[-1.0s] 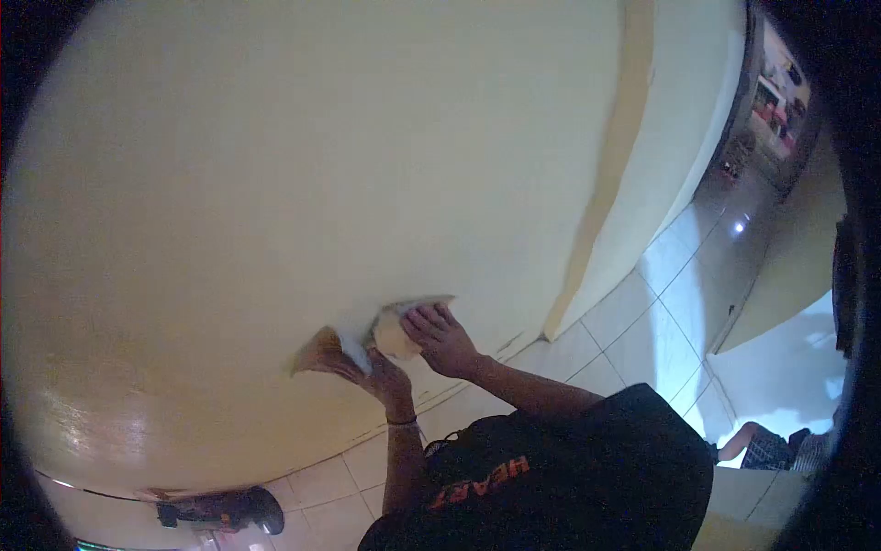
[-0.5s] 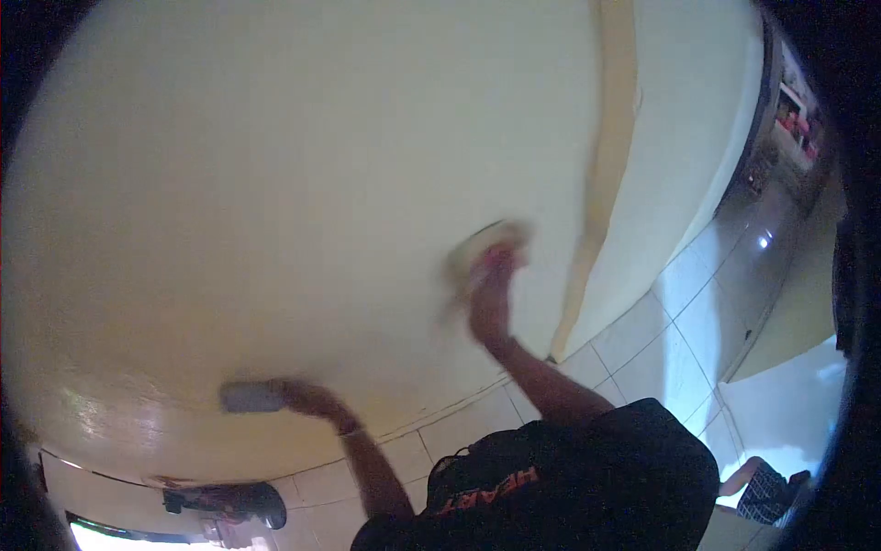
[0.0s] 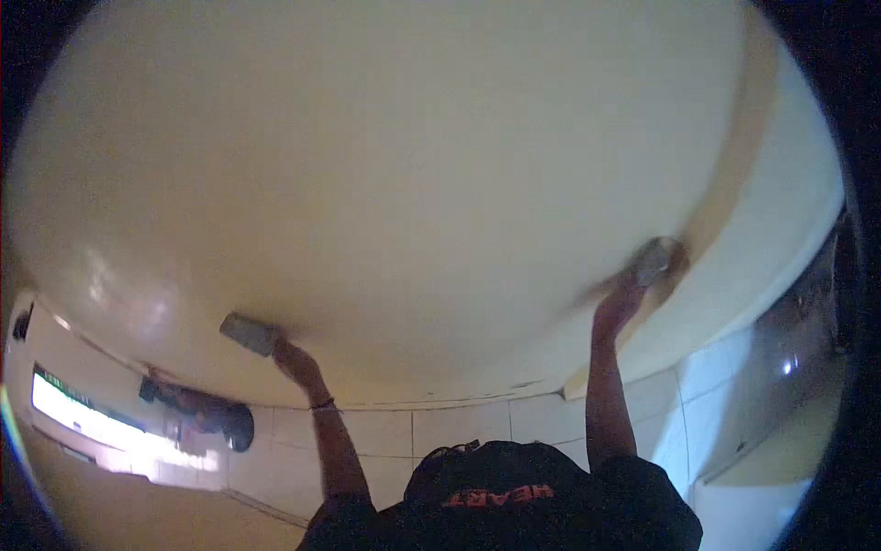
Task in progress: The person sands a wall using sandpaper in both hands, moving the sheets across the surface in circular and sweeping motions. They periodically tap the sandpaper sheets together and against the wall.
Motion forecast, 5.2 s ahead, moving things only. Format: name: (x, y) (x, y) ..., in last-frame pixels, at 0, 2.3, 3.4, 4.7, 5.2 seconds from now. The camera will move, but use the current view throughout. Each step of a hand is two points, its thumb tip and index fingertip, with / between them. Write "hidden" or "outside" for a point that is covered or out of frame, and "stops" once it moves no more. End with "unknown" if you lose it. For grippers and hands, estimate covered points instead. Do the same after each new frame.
grey sandpaper sheet with tan backing: (249, 333) (345, 318) (248, 307) (222, 323) (217, 322)
grey sandpaper sheet with tan backing: (658, 262) (471, 326) (638, 253) (591, 229) (687, 245)
left hand: (295, 341)/(285, 333) (372, 329)/(339, 320) (353, 307)/(327, 294) (271, 326)/(251, 321) (265, 328)/(250, 319)
right hand: (621, 279)/(637, 268) (477, 347)/(478, 314) (594, 275)/(620, 261) (540, 249)/(583, 240) (645, 257)/(669, 244)

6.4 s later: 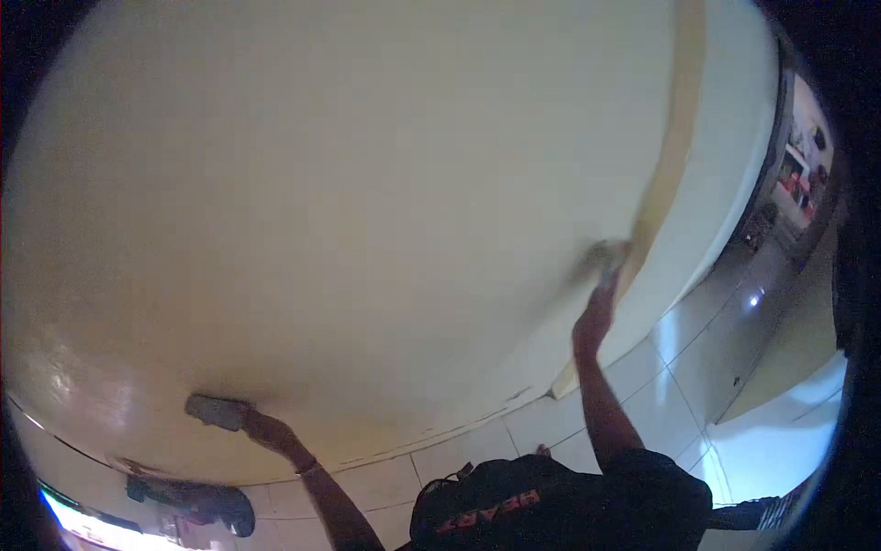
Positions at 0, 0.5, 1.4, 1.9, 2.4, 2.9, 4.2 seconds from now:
grey sandpaper sheet with tan backing: (216, 410) (261, 407) (191, 412) (239, 378) (210, 349) (139, 367) (237, 217)
grey sandpaper sheet with tan backing: (610, 260) (456, 351) (617, 263) (548, 269) (452, 251) (511, 143) (632, 104)
left hand: (259, 414)/(246, 406) (289, 404)/(263, 401) (241, 410)/(224, 404) (283, 372)/(267, 371) (241, 344)/(204, 357) (191, 362)/(172, 359) (313, 233)/(239, 238)
right hand: (598, 291)/(611, 271) (474, 367)/(474, 343) (639, 279)/(645, 258) (583, 291)/(586, 272) (439, 303)/(442, 272) (459, 203)/(497, 155) (600, 150)/(619, 115)

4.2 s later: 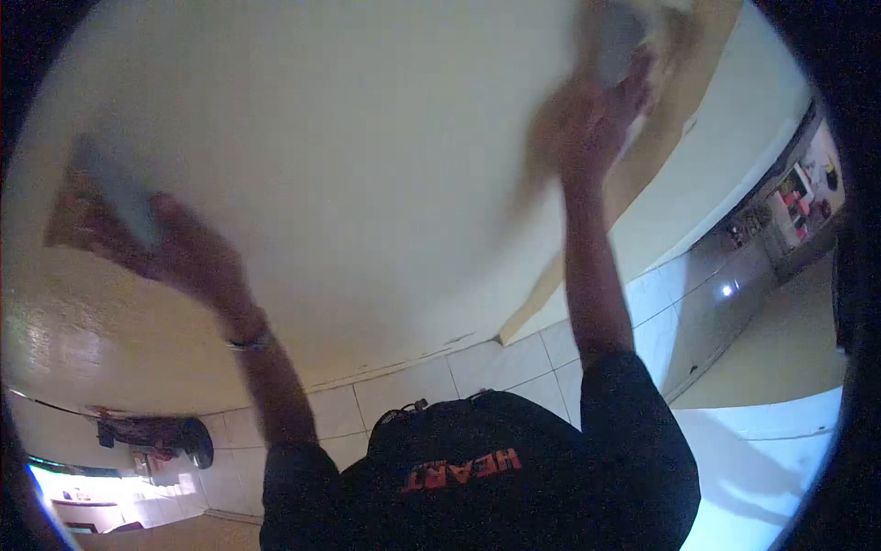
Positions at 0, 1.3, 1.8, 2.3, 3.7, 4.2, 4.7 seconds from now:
grey sandpaper sheet with tan backing: (105, 197) (137, 325) (83, 320) (121, 315) (156, 284) (193, 332) (237, 332)
grey sandpaper sheet with tan backing: (629, 45) (480, 179) (513, 107) (477, 177) (622, 134) (494, 248) (379, 302)
left hand: (179, 197)/(113, 215) (193, 323)/(174, 316) (137, 311)/(126, 311) (172, 302)/(151, 298) (234, 282)/(206, 281) (219, 328)/(196, 326) (266, 334)/(225, 330)
right hand: (570, 94)/(607, 55) (412, 221)/(459, 193) (420, 152)/(491, 113) (426, 216)/(454, 175) (569, 166)/(607, 135) (454, 267)/(481, 239) (388, 318)/(390, 288)

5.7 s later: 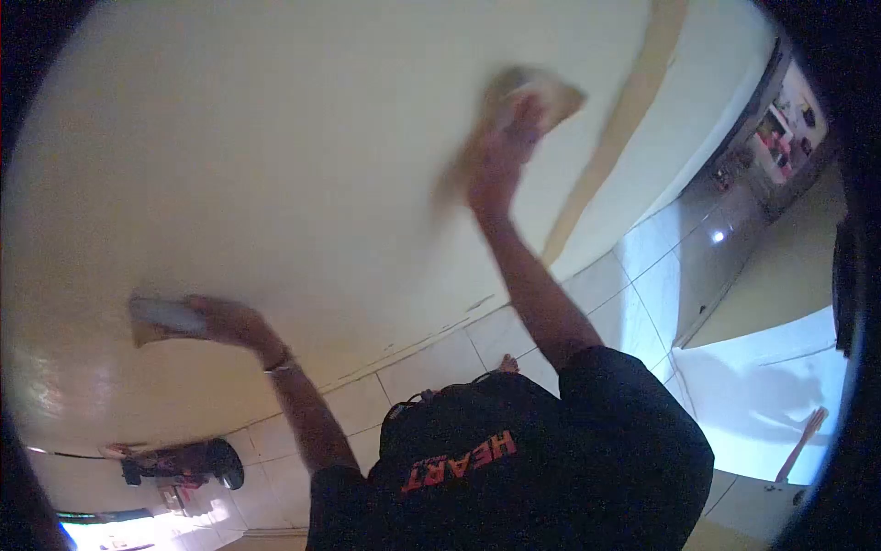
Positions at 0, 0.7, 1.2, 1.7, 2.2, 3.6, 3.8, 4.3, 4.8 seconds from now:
grey sandpaper sheet with tan backing: (165, 317) (269, 291) (200, 309) (146, 337) (165, 351) (221, 281) (230, 289) (165, 302) (203, 314)
grey sandpaper sheet with tan backing: (534, 103) (487, 189) (506, 133) (506, 93) (560, 127) (548, 97) (517, 103) (517, 91) (520, 123)
left hand: (224, 291)/(188, 314) (299, 274)/(265, 286) (238, 297)/(207, 308) (186, 315)/(176, 324) (204, 328)/(189, 332) (262, 265)/(215, 295) (279, 274)/(220, 298) (205, 289)/(168, 307) (243, 305)/(204, 316)
right hand: (477, 142)/(511, 109) (467, 215)/(480, 179) (456, 178)/(481, 135) (443, 133)/(495, 100) (513, 150)/(549, 130) (499, 131)/(530, 91) (457, 146)/(487, 104) (458, 132)/(507, 107) (459, 158)/(506, 129)

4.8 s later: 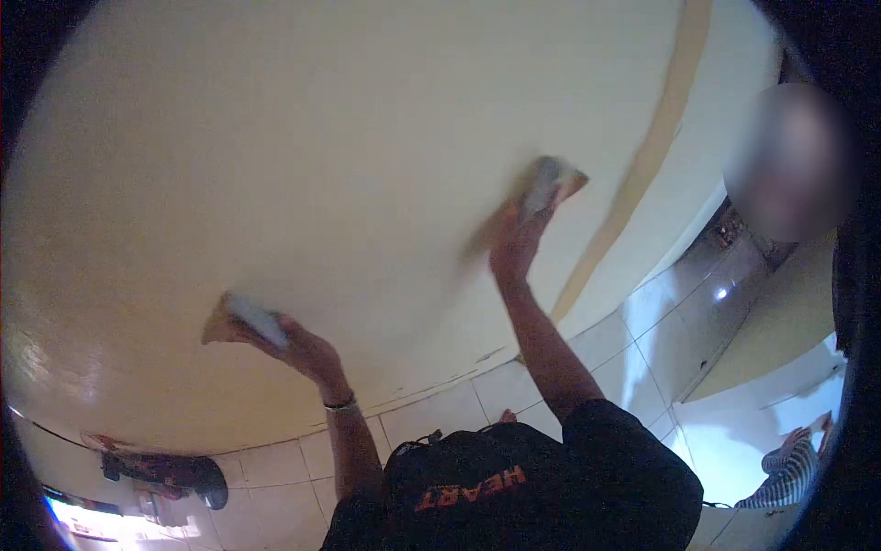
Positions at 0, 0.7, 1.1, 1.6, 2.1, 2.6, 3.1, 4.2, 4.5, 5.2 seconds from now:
grey sandpaper sheet with tan backing: (244, 320) (249, 317) (198, 273) (314, 204) (361, 244) (355, 370) (413, 351) (372, 316) (338, 309) (380, 296)
grey sandpaper sheet with tan backing: (552, 185) (541, 208) (608, 139) (600, 135) (558, 178) (532, 335) (451, 373) (545, 328) (549, 315) (540, 297)
left hand: (288, 318)/(241, 323) (293, 310)/(261, 313) (268, 285)/(233, 297) (373, 201)/(303, 209) (404, 245)/(344, 243) (359, 383)/(361, 380) (418, 376)/(429, 374) (386, 330)/(357, 343) (380, 310)/(341, 307) (416, 300)/(381, 288)
right hand: (500, 211)/(540, 189) (509, 231)/(542, 202) (564, 154)/(602, 141) (554, 157)/(586, 131) (520, 206)/(547, 177) (535, 346)/(534, 350) (481, 353)/(458, 362) (552, 335)/(550, 328) (535, 323)/(534, 319) (527, 309)/(527, 303)

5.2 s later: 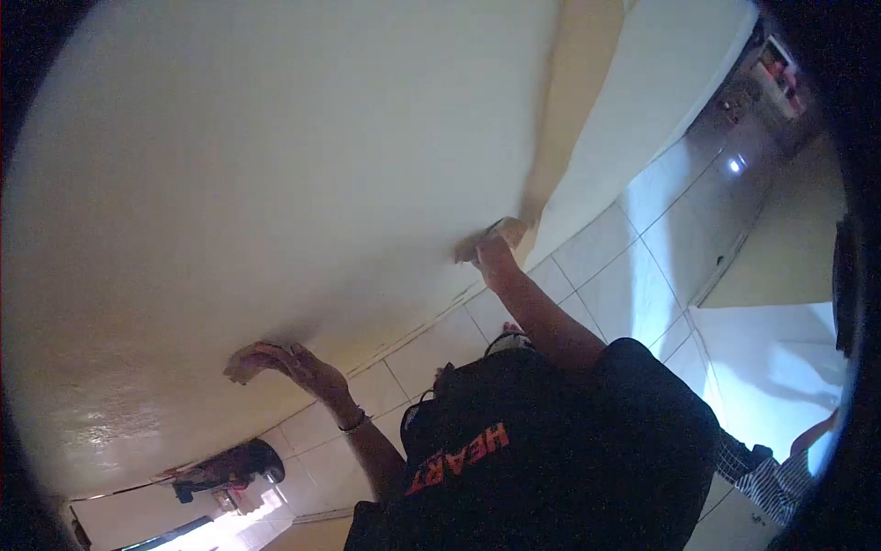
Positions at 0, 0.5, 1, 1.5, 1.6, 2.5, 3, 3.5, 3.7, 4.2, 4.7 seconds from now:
grey sandpaper sheet with tan backing: (255, 360) (263, 361) (268, 365) (266, 366) (261, 370) (265, 368) (229, 402) (318, 410) (330, 414) (363, 341) (316, 408)
grey sandpaper sheet with tan backing: (491, 240) (488, 246) (490, 245) (480, 248) (498, 242) (483, 258) (468, 271) (315, 372) (327, 379) (397, 376) (516, 262)
left hand: (293, 346)/(257, 345) (301, 359)/(272, 344) (305, 365)/(279, 348) (304, 364)/(273, 350) (302, 367)/(271, 352) (304, 360)/(274, 349) (262, 397)/(235, 389) (297, 415)/(302, 404) (303, 408)/(316, 402) (360, 365)/(361, 353) (321, 419)/(311, 412)
right hand: (477, 257)/(476, 250) (466, 256)/(469, 248) (454, 254)/(460, 249) (463, 263)/(462, 249) (470, 253)/(468, 243) (459, 250)/(455, 257) (423, 293)/(426, 284) (333, 386)/(329, 386) (340, 378)/(336, 379) (414, 377)/(405, 367) (511, 283)/(513, 262)

